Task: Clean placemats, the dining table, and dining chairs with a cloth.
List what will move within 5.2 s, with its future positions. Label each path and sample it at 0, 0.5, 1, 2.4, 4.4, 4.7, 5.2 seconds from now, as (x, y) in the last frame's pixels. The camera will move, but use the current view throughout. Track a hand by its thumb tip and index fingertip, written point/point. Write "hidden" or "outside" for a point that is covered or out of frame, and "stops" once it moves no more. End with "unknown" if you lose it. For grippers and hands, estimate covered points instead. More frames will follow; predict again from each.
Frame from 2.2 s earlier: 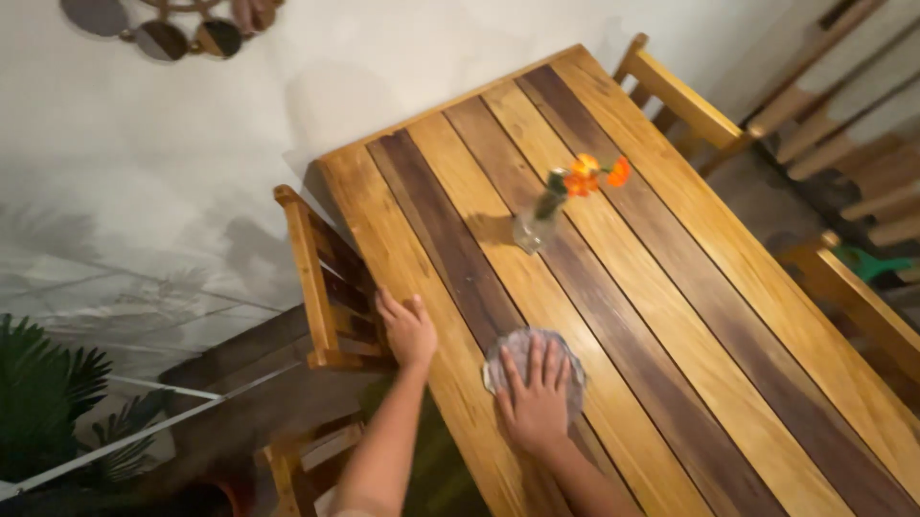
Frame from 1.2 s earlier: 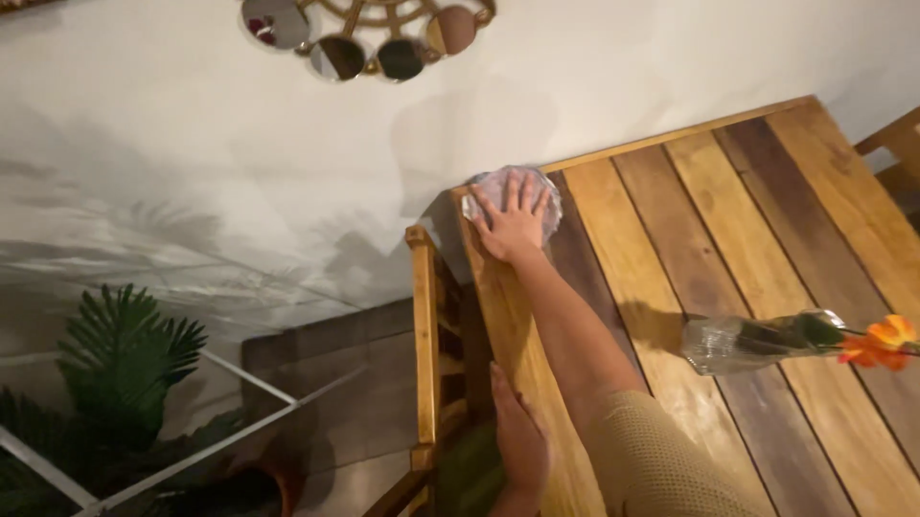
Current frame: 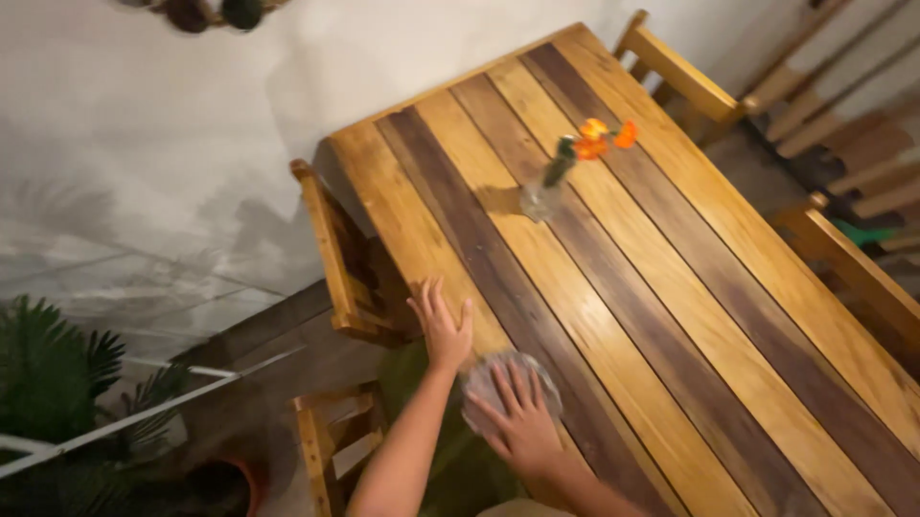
round lilac cleaning cloth: (510, 393) (650, 508) outside (633, 385) (483, 127) (530, 171) (632, 306)
glass vase with orange flowers: (548, 187) (550, 193) (497, 215) (443, 233) stops
left hand: (468, 301)/(438, 276) (563, 206)/(515, 166) (513, 214)/(487, 195) (649, 420)/(646, 387) (508, 128)/(498, 102) (557, 178)/(550, 149) (663, 313)/(656, 278)

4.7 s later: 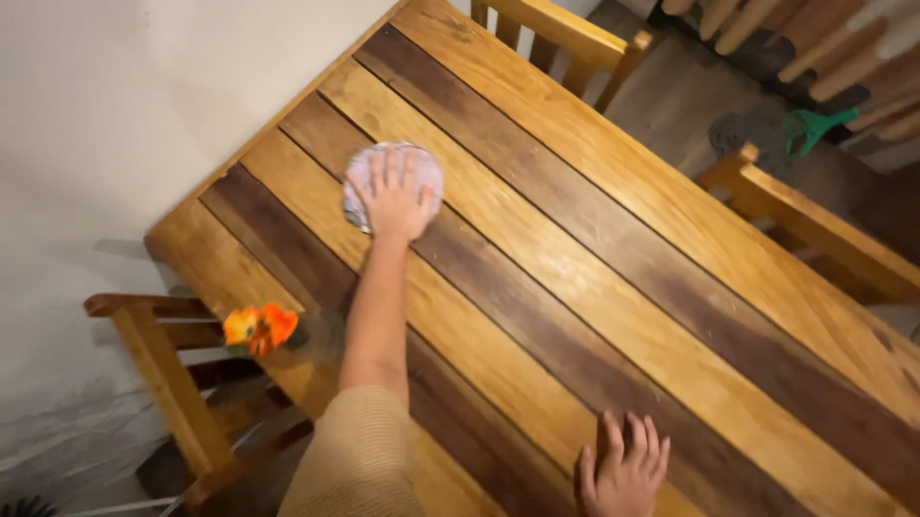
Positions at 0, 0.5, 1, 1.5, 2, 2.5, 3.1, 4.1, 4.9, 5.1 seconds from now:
round lilac cleaning cloth: (392, 188) (553, 334) (669, 458) outside (739, 404) (538, 267) (352, 120) (620, 273) (776, 513) (842, 469)
left hand: (428, 186)/(408, 151) (590, 334)/(573, 291) (571, 362)/(589, 350) (459, 362)/(433, 326) (448, 334)/(428, 287) (443, 330)/(422, 283) (438, 336)/(415, 287) (434, 332)/(415, 282) (581, 424)/(564, 373) (583, 426)/(566, 376)
right hand: (586, 446)/(611, 415) (652, 467)/(687, 436) (638, 460)/(664, 414) (808, 516)/(868, 487) (683, 400)/(730, 357) (497, 286)/(512, 236) (322, 150)/(319, 104) (576, 277)/(603, 233) (732, 504)/(766, 466) (791, 454)/(832, 421)

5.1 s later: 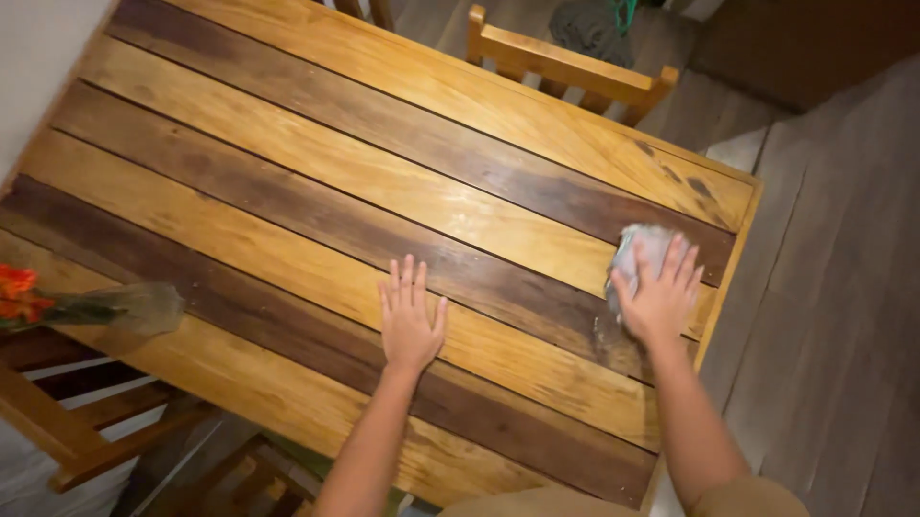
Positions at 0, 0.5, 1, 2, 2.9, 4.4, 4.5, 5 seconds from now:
round lilac cleaning cloth: (650, 270) (732, 191) (692, 294) (575, 497) (657, 244) (548, 322) (538, 352) (465, 435)
left hand: (444, 298)/(419, 262) (444, 294)/(424, 258) (447, 293)/(424, 256) (450, 337)/(429, 296) (376, 286)/(361, 249) (374, 289)/(360, 253) (375, 286)/(360, 251) (487, 478)/(491, 420)
right hand: (615, 272)/(638, 237) (699, 188)/(735, 164) (656, 295)/(695, 269) (530, 501)/(556, 457) (622, 238)/(667, 206) (507, 337)/(534, 291) (497, 370)/(522, 322) (508, 438)/(540, 389)

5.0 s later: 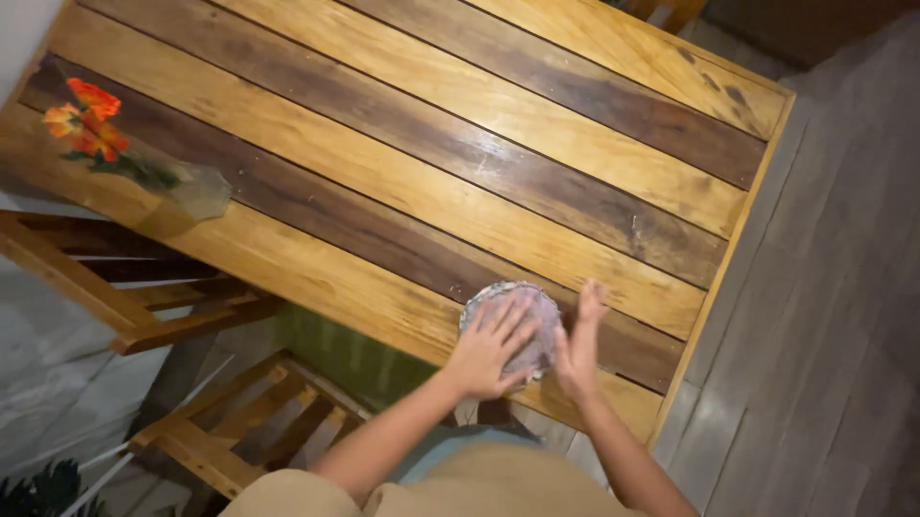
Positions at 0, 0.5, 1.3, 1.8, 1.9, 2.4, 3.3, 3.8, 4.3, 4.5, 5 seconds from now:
round lilac cleaning cloth: (510, 330) (436, 329) (487, 248) (535, 141) (547, 114) (557, 41) (460, 145) (428, 236) (337, 291) (314, 284) (371, 307)
left hand: (532, 368)/(537, 316) (472, 359)/(461, 317) (513, 278)/(527, 242) (558, 171)/(576, 132) (570, 142)/(589, 101) (584, 64)/(592, 25) (490, 161)/(489, 120) (462, 259)/(450, 214) (370, 302)/(330, 268) (347, 295)/(305, 261) (405, 323)/(373, 281)
right hand: (554, 329)/(582, 288) (513, 349)/(515, 306) (530, 337)/(532, 306) (553, 262)/(574, 234) (553, 265)/(574, 236) (548, 266)/(569, 237) (549, 266)/(568, 236) (442, 256)/(449, 214) (327, 324)/(316, 270) (306, 315)/(290, 269) (368, 337)/(353, 297)

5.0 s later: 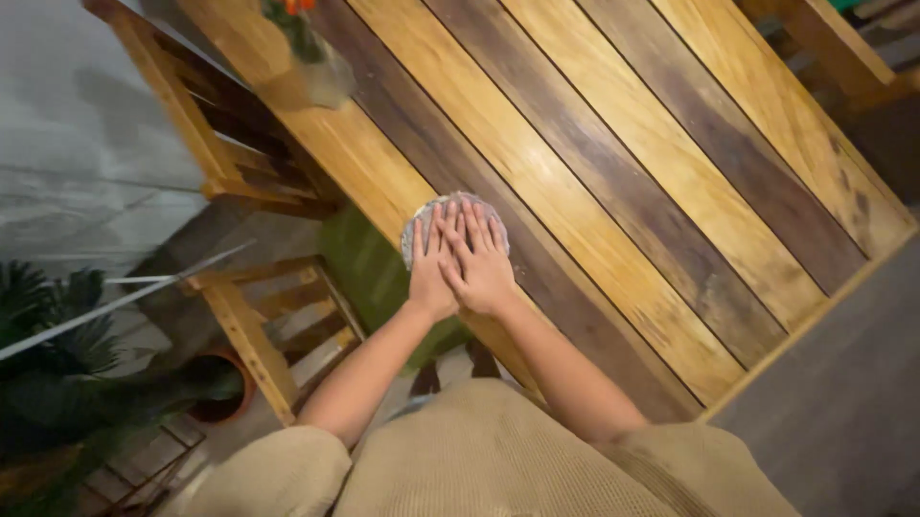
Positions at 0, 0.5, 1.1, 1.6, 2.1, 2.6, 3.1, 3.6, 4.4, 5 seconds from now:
round lilac cleaning cloth: (454, 236) (595, 380) (670, 428) (587, 301) (515, 213) (482, 162) (519, 163) (644, 270) (769, 321) (631, 181)
left hand: (476, 264)/(467, 212) (593, 422)/(626, 380) (652, 472)/(701, 448) (587, 330)/(613, 291) (521, 246)/(529, 194) (498, 198)/(490, 137) (533, 208)/(542, 149) (643, 315)/(673, 266) (751, 362)/(807, 330) (632, 221)/(655, 169)
right hand: (441, 262)/(443, 219) (575, 399)/(603, 366) (644, 430)/(691, 417) (567, 305)/(606, 272) (489, 226)/(514, 179) (457, 181)/(469, 131) (500, 183)/(520, 137) (624, 285)/(659, 248) (746, 326)/(792, 309) (605, 191)/(638, 153)

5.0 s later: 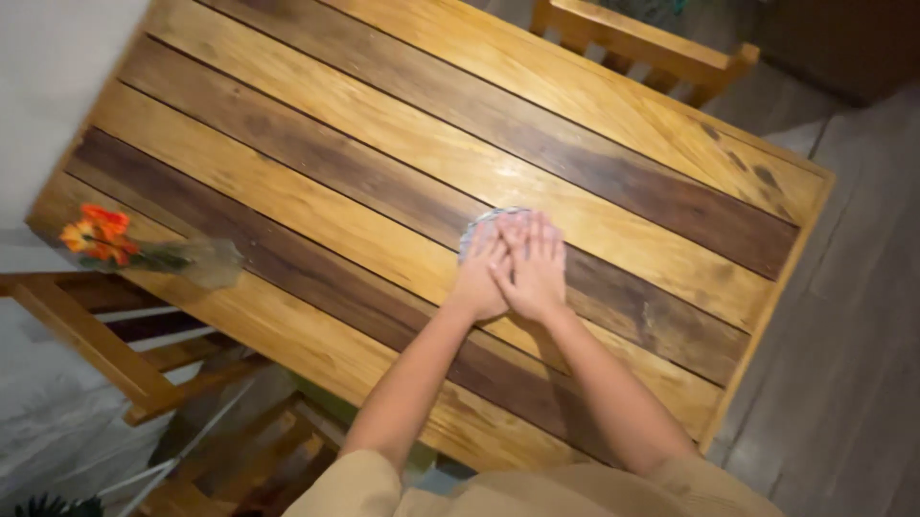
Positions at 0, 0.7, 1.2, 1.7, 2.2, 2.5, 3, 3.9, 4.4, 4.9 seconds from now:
round lilac cleaning cloth: (510, 246) (426, 156) (544, 191) (709, 241) (759, 231) (627, 162) (491, 91) (685, 106) (687, 179) (579, 253)
left hand: (527, 281)/(527, 227) (452, 186)/(437, 135) (563, 232)/(565, 178) (716, 292)/(749, 239) (750, 273)/(789, 228) (642, 201)/(650, 155) (512, 119)/(503, 71) (696, 145)/(706, 88) (693, 220)/(715, 167) (528, 257)/(535, 238)
right hand: (491, 263)/(507, 218) (411, 179)/(414, 135) (530, 212)/(544, 166) (698, 257)/(735, 223) (737, 239)/(779, 204) (608, 178)/(632, 134) (475, 108)/(484, 61) (684, 120)/(697, 82) (679, 194)/(707, 154) (564, 265)/(577, 220)

